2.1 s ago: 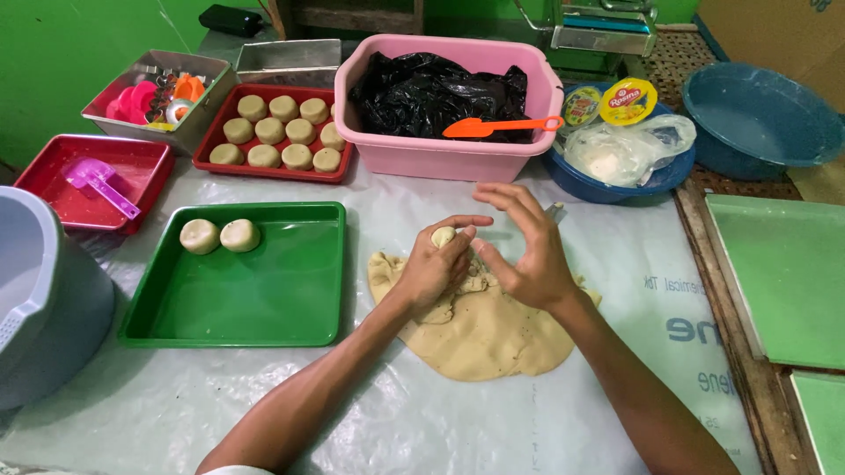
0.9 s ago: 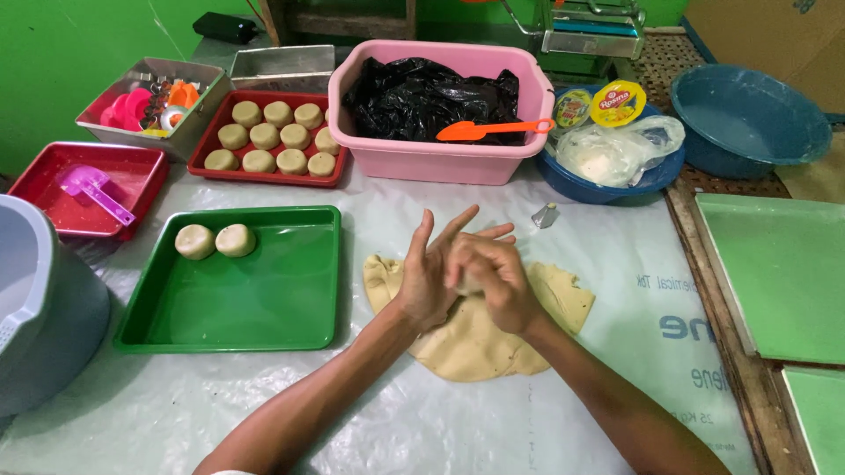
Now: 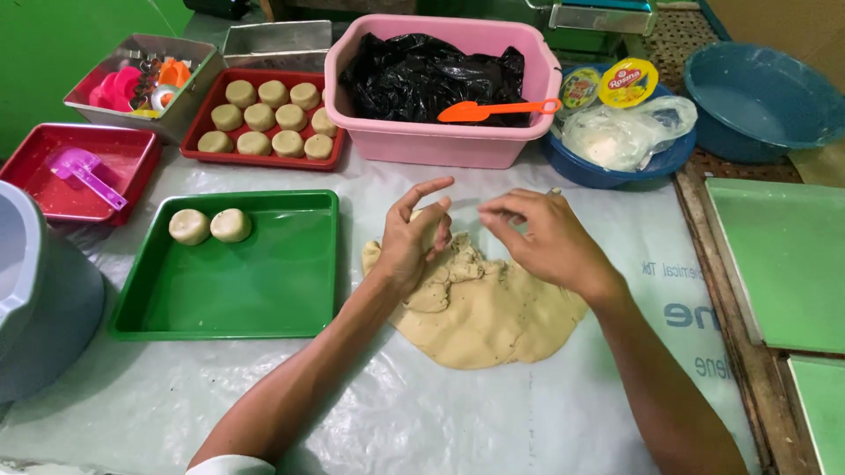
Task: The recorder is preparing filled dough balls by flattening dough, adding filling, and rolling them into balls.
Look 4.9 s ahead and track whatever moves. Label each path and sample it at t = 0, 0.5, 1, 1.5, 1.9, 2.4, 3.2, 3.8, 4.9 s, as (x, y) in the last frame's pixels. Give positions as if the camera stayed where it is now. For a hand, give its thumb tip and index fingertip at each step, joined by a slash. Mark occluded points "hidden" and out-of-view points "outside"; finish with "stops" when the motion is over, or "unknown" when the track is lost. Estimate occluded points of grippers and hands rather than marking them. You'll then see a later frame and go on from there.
pale dough ball: (422, 224) (427, 236) (427, 235) (430, 232) (442, 231) (442, 231) (435, 236) (438, 241) (434, 235)
left hand: (445, 201)/(447, 179) (423, 193)/(457, 204) (423, 194)/(457, 206) (428, 197)/(455, 199) (468, 214)/(468, 198) (461, 221)/(462, 190) (451, 240)/(453, 209) (446, 225)/(455, 202) (449, 240)/(468, 209)
right hand: (484, 223)/(481, 216) (460, 249)/(459, 236) (469, 247)/(470, 263) (487, 229)/(476, 196) (456, 238)/(458, 238) (483, 209)/(473, 195) (477, 207)/(478, 190) (477, 207)/(479, 188) (478, 207)/(481, 216)

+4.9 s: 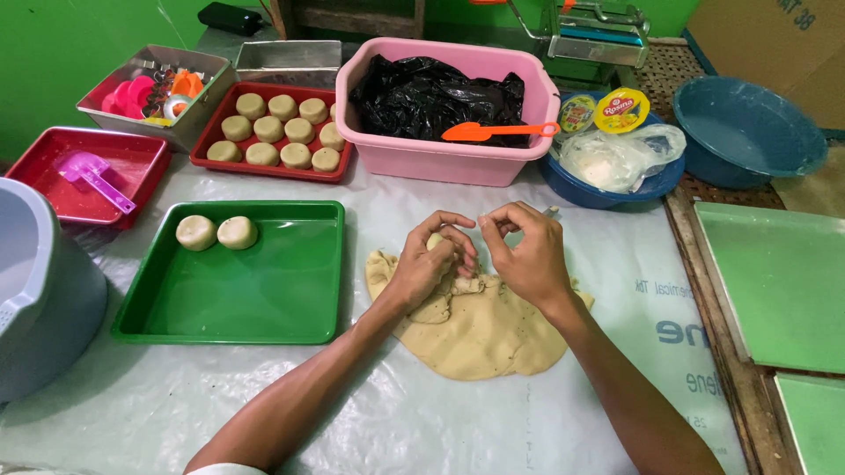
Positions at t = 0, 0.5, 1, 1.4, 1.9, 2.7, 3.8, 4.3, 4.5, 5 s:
pale dough ball: (438, 247) (432, 247) (432, 249) (440, 242) (509, 262) (457, 285) hidden (514, 275) (511, 278) (504, 284)
left hand: (452, 252)/(471, 222) (451, 241)/(458, 224) (443, 223)/(444, 228) (412, 197)/(446, 200) (427, 207)/(478, 214) (424, 219)/(454, 177) (543, 299)/(507, 191) (529, 292)/(503, 203) (460, 268)/(455, 161) (529, 316)/(500, 202)
right hand: (483, 221)/(485, 230) (484, 219)/(483, 220) (481, 218)/(481, 220) (460, 241)/(456, 212) (480, 233)/(476, 265) (463, 268)/(477, 194) (534, 285)/(519, 196) (562, 220)/(512, 177) (495, 245)/(461, 224) (526, 203)/(503, 186)

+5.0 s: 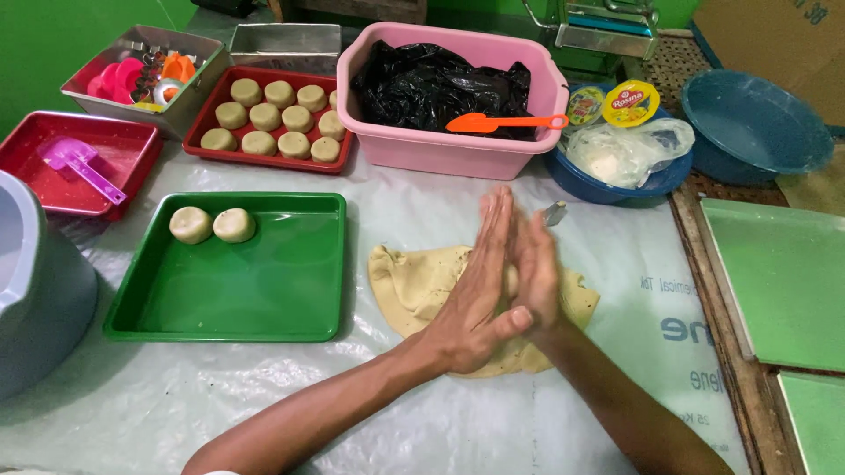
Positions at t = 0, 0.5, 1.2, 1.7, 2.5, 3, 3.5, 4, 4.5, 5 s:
pale dough ball: (510, 281) (521, 277) (515, 270) (511, 265) (470, 264) (508, 274) (492, 259) (466, 268) (470, 280) (523, 287)
left hand: (538, 315)/(507, 197) (552, 330)/(518, 213) (515, 245)/(492, 166) (547, 295)/(491, 184) (475, 234)/(446, 149) (529, 288)/(516, 182) (513, 266)/(471, 177) (455, 217)/(439, 164) (473, 282)/(468, 159) (540, 329)/(510, 210)
right hand: (532, 198)/(506, 180) (575, 212)/(509, 169) (472, 261)/(452, 226) (535, 203)/(478, 183) (491, 244)/(454, 212) (536, 214)/(468, 193) (558, 218)/(494, 174) (493, 253)/(466, 203) (489, 254)/(449, 233) (614, 211)/(545, 152)

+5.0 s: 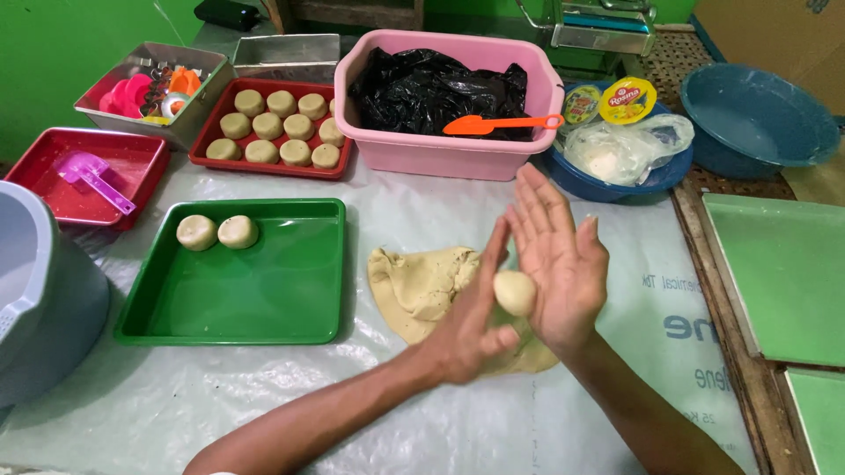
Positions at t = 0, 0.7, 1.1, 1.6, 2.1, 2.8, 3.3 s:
pale dough ball: (514, 293) (448, 281) (491, 246) (483, 251) (488, 253) (484, 259) (484, 258)
left hand: (527, 335)/(502, 217) (418, 219)/(421, 157) (477, 213)/(481, 203) (500, 239)/(487, 205) (501, 253)/(485, 204) (496, 259)/(481, 203) (504, 268)/(486, 204)
right hand: (600, 217)/(534, 159) (453, 297)/(435, 235) (470, 261)/(478, 228) (482, 281)/(469, 222) (484, 283)/(467, 223) (484, 288)/(466, 232) (483, 294)/(461, 234)

